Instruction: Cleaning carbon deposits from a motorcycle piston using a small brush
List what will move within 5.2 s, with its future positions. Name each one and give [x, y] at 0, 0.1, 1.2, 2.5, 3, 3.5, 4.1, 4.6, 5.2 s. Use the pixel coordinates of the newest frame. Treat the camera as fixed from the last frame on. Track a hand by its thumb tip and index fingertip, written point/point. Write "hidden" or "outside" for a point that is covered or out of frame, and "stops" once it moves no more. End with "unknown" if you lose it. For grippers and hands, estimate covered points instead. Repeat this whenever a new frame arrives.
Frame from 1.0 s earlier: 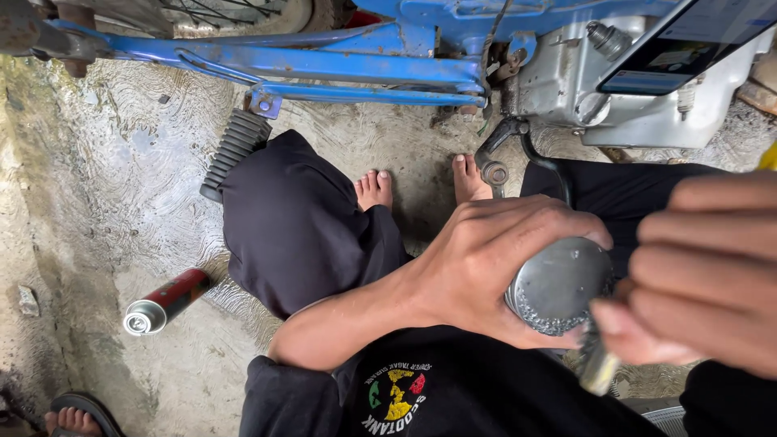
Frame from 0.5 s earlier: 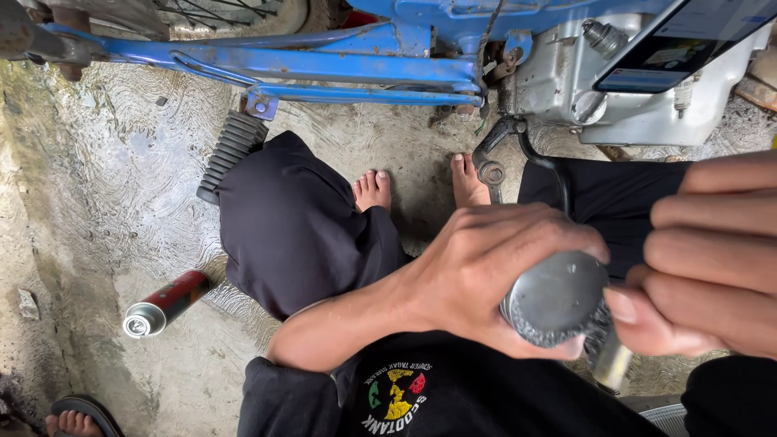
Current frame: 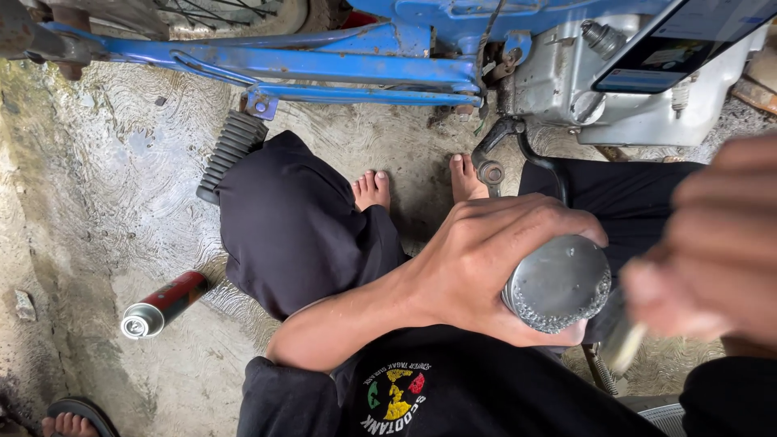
small yellow-handled brush: [623, 340] [593, 355] [627, 302] [627, 320] [605, 356] [597, 355] [618, 321] [617, 330] [603, 346]
right hand: [618, 287]/[680, 276] [606, 309]/[676, 290] [636, 246]/[693, 246] [625, 254]/[680, 249] [611, 294]/[680, 277] [607, 305]/[679, 285] [615, 283]/[687, 274] [612, 284]/[685, 273] [620, 287]/[685, 277]

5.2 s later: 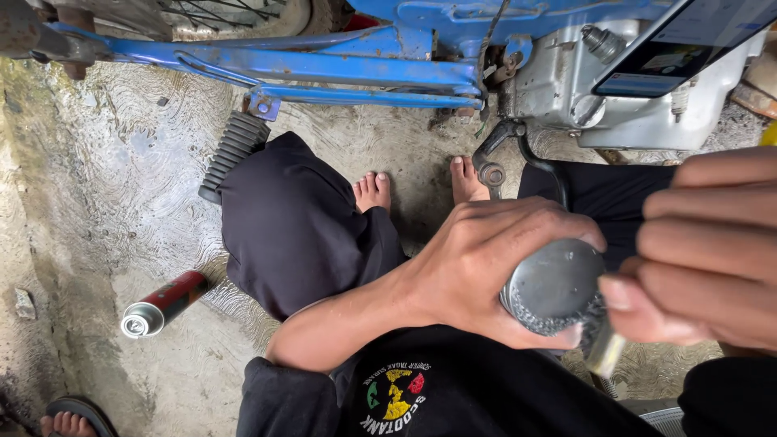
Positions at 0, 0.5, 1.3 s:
small yellow-handled brush: [605, 348] [597, 354] [649, 294]
right hand: [622, 290]/[687, 280] [611, 292]/[676, 278] [643, 230]/[699, 229]

